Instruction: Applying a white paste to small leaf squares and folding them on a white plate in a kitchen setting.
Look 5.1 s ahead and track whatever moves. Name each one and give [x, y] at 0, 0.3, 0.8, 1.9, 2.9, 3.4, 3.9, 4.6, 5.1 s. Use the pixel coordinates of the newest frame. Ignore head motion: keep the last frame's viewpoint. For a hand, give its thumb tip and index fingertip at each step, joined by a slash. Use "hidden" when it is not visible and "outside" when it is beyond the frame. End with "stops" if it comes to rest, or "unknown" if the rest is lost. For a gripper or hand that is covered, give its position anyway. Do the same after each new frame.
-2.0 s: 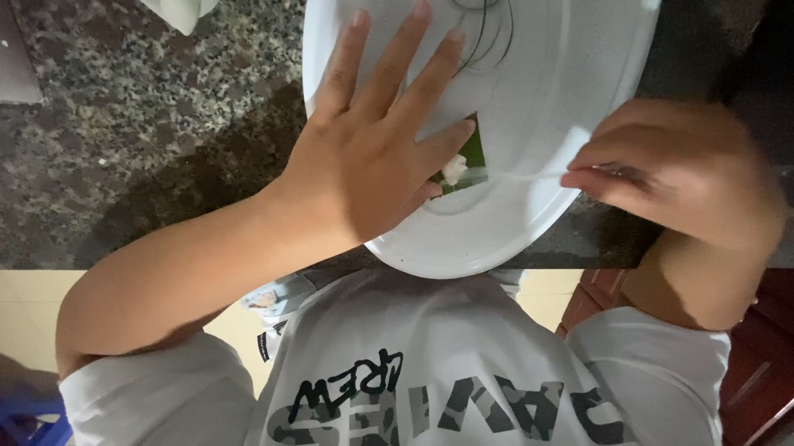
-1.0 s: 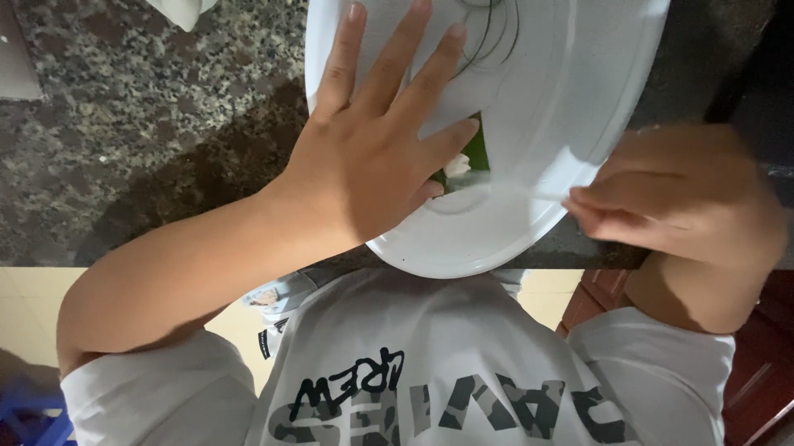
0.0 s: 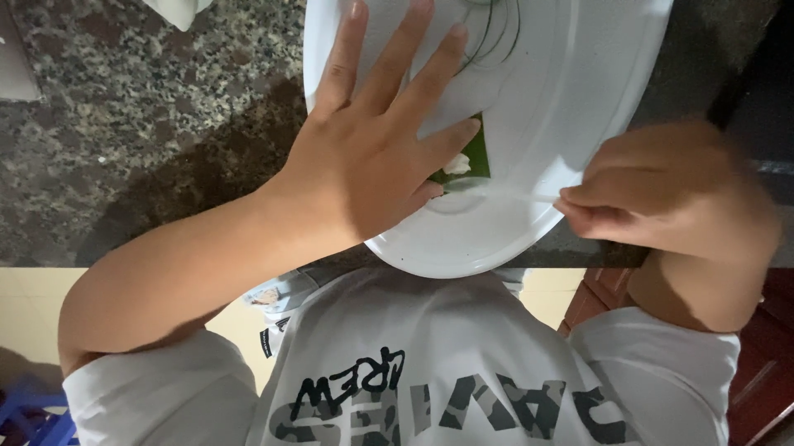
clear plastic spoon: [527, 197] [543, 184] [536, 179] [540, 175] [534, 176] [534, 183] [544, 179] [542, 150] [546, 151]
left hand: [432, 174]/[469, 127] [443, 124]/[481, 135] [436, 141]/[445, 140] [437, 117]/[422, 142] [417, 141]/[436, 148] [421, 149]/[436, 148] [437, 182]/[429, 148] [434, 182]/[436, 141] [436, 103]/[416, 152]
right hand: [559, 207]/[596, 199] [588, 183]/[598, 190] [586, 125]/[583, 147] [587, 144]/[586, 151] [567, 163]/[579, 164] [568, 194]/[584, 182] [590, 139]/[605, 177] [578, 130]/[600, 139] [596, 148]/[578, 134]

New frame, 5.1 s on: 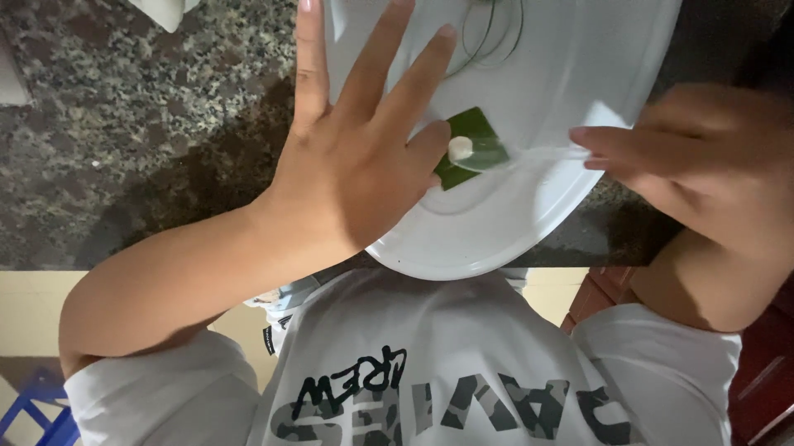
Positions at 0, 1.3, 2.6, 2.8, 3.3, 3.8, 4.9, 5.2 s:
clear plastic spoon: [546, 152] [542, 124] [548, 131] [557, 121] [559, 147] [570, 151] [557, 162] [572, 162]
left hand: [430, 104]/[410, 155] [424, 136]/[431, 148] [428, 138]/[438, 140] [438, 156]/[416, 157] [433, 113]/[423, 155] [448, 140]/[406, 164] [447, 160]/[424, 149] [469, 160]/[416, 144]
right hand: [599, 149]/[580, 135] [619, 105]/[583, 111] [632, 114]/[596, 134] [632, 103]/[609, 112] [628, 135]/[609, 144] [627, 166]/[661, 205] [609, 174]/[666, 212] [621, 192]/[693, 215]

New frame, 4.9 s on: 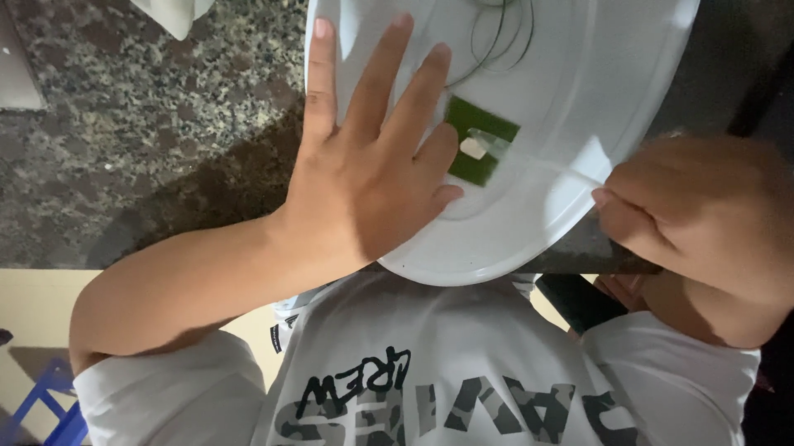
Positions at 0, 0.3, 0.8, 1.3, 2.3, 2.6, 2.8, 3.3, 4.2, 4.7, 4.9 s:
clear plastic spoon: [561, 170] [576, 170] [564, 149] [529, 152] [532, 156] [532, 147] [536, 148] [537, 148] [529, 171] [541, 194] [541, 187]
green leaf square with white paste: [475, 141] [472, 140] [463, 135] [460, 134] [460, 163] stops
left hand: [450, 166]/[426, 156] [472, 166]/[419, 152] [454, 146]/[415, 128] [444, 132]/[411, 133] [431, 162]/[442, 145] [432, 172]/[449, 146] [429, 170]/[452, 144] [431, 177]/[453, 145] [443, 168]/[456, 136] [438, 175]/[455, 138] [436, 175]/[454, 139]
right hand: [613, 183]/[671, 222] [625, 202]/[698, 227] [613, 183]/[590, 144] [570, 171]/[548, 151] [553, 117]/[560, 160] [558, 121]/[554, 144] [562, 126]/[554, 146] [560, 135]/[553, 146] [577, 128]/[537, 165] [563, 202]/[536, 157] [604, 166]/[623, 193]

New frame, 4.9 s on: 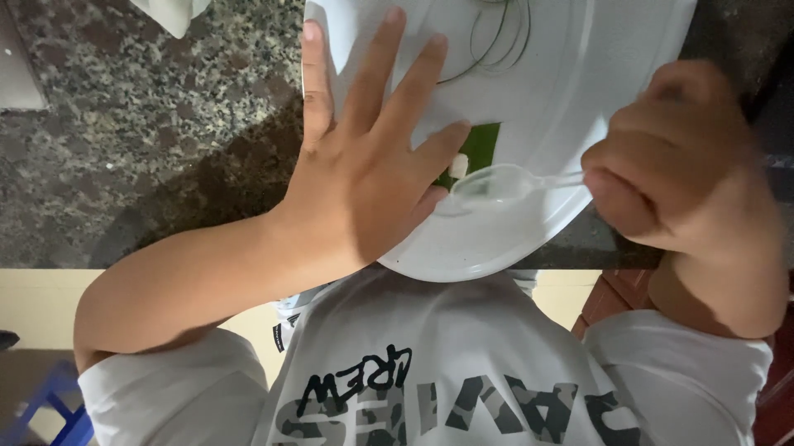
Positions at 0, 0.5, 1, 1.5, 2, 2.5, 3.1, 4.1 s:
clear plastic spoon: [543, 182] [539, 164] [547, 161] [553, 173] [536, 182] [530, 188] [529, 188] [545, 174]
green leaf square with white paste: [466, 157] [469, 157] [469, 159] [469, 159] [456, 135] [459, 134] [462, 132] [473, 150]
left hand: [437, 171]/[455, 135] [441, 153]/[454, 137] [439, 166]/[457, 134] [441, 170]/[459, 134] [433, 128]/[436, 117] [437, 139]/[439, 117] [447, 124]/[444, 116] [449, 140]/[457, 134]
right hand: [607, 159]/[627, 187] [595, 139]/[626, 176] [621, 133]/[637, 171] [618, 149]/[645, 174] [569, 180]/[587, 175] [575, 170]/[610, 204] [567, 183]/[590, 200] [593, 169]/[615, 188]

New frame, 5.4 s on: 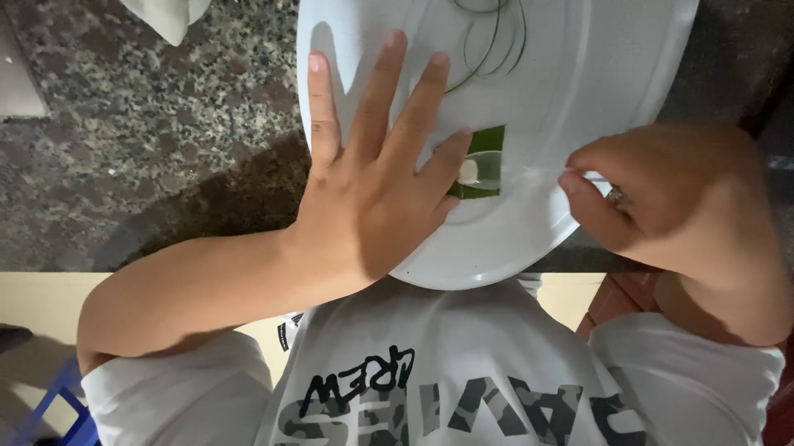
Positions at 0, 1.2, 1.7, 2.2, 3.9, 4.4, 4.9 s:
clear plastic spoon: [543, 171] [545, 182] [567, 148] [535, 166] outside outside outside
green leaf square with white paste: [471, 162] [471, 162] [457, 165] [463, 158] [463, 206] stops
left hand: [445, 158]/[457, 143] [446, 172]/[453, 145] [424, 143]/[432, 161] [438, 138]/[439, 143] unknown
right hand: [580, 166]/[611, 198] [582, 168]/[599, 194] [609, 165]/[614, 167] [592, 169]/[573, 176] outside outside outside

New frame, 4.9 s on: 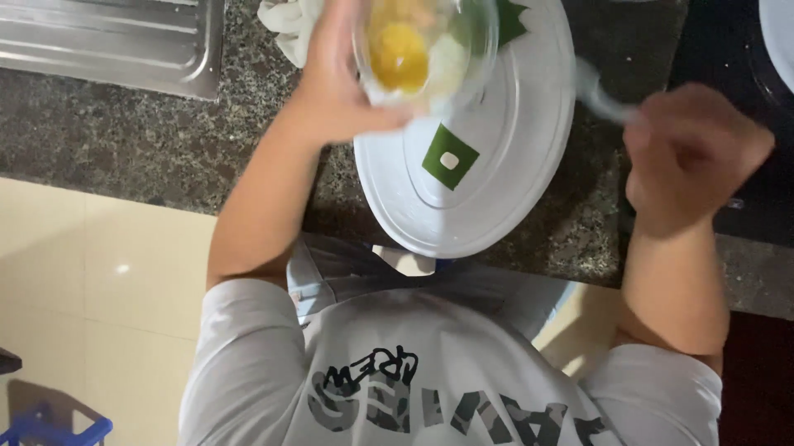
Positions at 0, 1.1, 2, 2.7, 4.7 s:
clear plastic spoon: [620, 113] [490, 179] [484, 185] [484, 187] [579, 126]
right hand: [638, 126]/[628, 127] [500, 216]/[507, 180] [488, 217]/[497, 191] [482, 253]/[511, 181] [656, 89]/[599, 144]

